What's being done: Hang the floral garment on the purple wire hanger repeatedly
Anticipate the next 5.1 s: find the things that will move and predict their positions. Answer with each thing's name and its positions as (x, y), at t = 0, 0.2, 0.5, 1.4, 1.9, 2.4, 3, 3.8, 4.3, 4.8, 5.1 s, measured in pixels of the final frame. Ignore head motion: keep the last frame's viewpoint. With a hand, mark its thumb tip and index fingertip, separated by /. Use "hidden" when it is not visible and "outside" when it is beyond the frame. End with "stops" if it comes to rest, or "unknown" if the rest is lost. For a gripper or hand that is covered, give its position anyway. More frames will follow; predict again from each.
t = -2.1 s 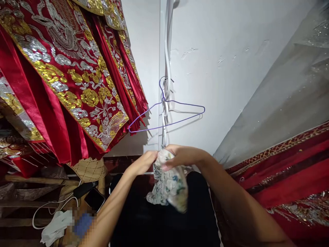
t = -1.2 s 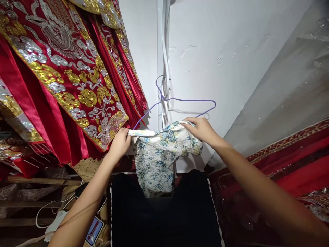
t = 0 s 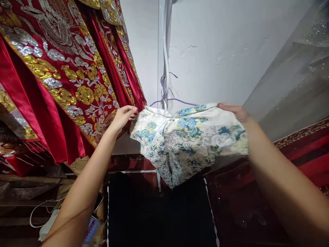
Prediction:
floral garment: (182, 141) (169, 147) (162, 146) (140, 196) (146, 152) (158, 152) (160, 151) (170, 140) (160, 144) (166, 136) (165, 138)
purple wire hanger: (169, 103) (160, 106) (162, 103) (128, 132) (163, 109) (165, 109) (167, 111) stops
left hand: (139, 110)/(140, 111) (147, 112)/(148, 110) (146, 118)/(144, 111) (137, 109)/(143, 124) unknown

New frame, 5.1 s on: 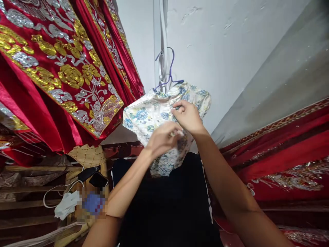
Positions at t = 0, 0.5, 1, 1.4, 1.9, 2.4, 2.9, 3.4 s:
floral garment: (164, 123) (167, 126) (161, 123) (170, 139) (163, 156) (163, 145) (161, 138) (162, 137)
left hand: (177, 133)/(183, 134) (168, 102)/(168, 105) (108, 113)/(112, 112) (143, 133)/(145, 133) (170, 123)/(173, 125) (147, 145)/(141, 149) (134, 119)/(132, 122) (141, 106)/(148, 103)
right hand: (173, 110)/(173, 108) (169, 98)/(168, 109) (169, 134)/(170, 144) (176, 149)/(179, 163) (178, 125)/(156, 137) (173, 111)/(168, 109) (188, 117)/(189, 119) (185, 124)/(183, 123)

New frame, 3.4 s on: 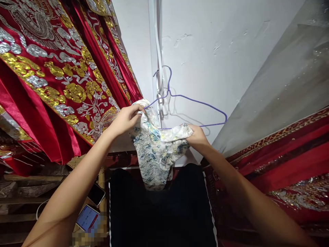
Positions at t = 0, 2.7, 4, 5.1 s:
floral garment: (158, 148) (153, 140) (157, 144) (161, 138)
purple wire hanger: (177, 110) (159, 94) (160, 99) (160, 99)
left hand: (138, 118)/(145, 115) (119, 133)/(134, 128) (159, 172)/(157, 162) (167, 159)/(166, 159)
right hand: (182, 136)/(180, 134) (181, 105)/(186, 85) (162, 157)/(164, 160) (166, 112)/(163, 118)

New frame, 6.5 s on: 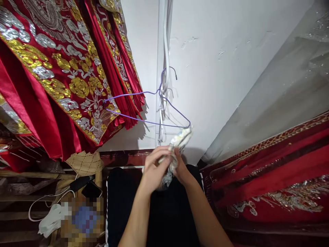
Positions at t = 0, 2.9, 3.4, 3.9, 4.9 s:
floral garment: (172, 156) (173, 135) (143, 191) (160, 137) (154, 140)
purple wire hanger: (152, 108) (143, 95) (153, 145) (180, 97) (164, 105)
left hand: (168, 155)/(171, 156) (137, 100)/(133, 107) (179, 121)/(179, 122) unknown
right hand: (174, 147)/(158, 153) (247, 101)/(202, 104) unknown

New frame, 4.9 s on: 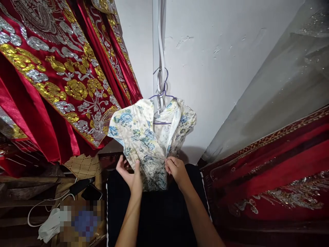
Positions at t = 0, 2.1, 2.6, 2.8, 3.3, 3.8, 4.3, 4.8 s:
floral garment: (153, 141) (162, 132) (168, 142) (175, 143) (173, 162) (157, 155) (160, 150) (171, 141)
purple wire hanger: (163, 105) (163, 105) (163, 105) (163, 105) (163, 105) (163, 105) (163, 105) (169, 99)
left hand: (142, 161)/(130, 156) (117, 124)/(120, 124) (148, 148)/(148, 151) (162, 147)/(164, 150) (165, 156)/(160, 163) (129, 149)/(130, 153) (136, 114)/(136, 117) (140, 105)/(142, 106)
right hand: (164, 159)/(167, 169) (168, 146)/(167, 154) (178, 154)/(179, 165) (176, 149)/(165, 153) (176, 142)/(174, 138) (178, 124)/(182, 129) (180, 135)/(177, 132) (211, 106)/(207, 111)

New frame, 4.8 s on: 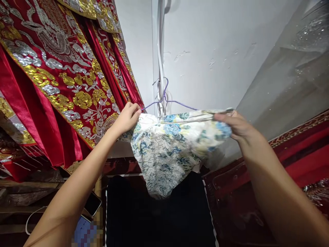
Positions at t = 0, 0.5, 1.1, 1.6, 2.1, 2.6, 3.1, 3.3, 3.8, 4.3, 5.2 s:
floral garment: (170, 148) (187, 154) (125, 190) (158, 149) (157, 148) (152, 142) (156, 144) (157, 142) (159, 142) (164, 146) (169, 176)
purple wire hanger: (167, 108) (178, 100) (135, 138) (159, 114) (157, 107) stops
left hand: (140, 112)/(142, 113) (150, 102)/(152, 97) (126, 94)/(138, 121) unknown
right hand: (208, 114)/(205, 118) (190, 128)/(188, 130) (165, 141)/(160, 116) (185, 124)/(183, 106) (168, 148)/(166, 144) (159, 161)/(158, 169) (165, 119)/(162, 123) (163, 116)/(161, 122) (156, 130)/(156, 135) (168, 163)/(167, 172) (171, 153)/(170, 158)

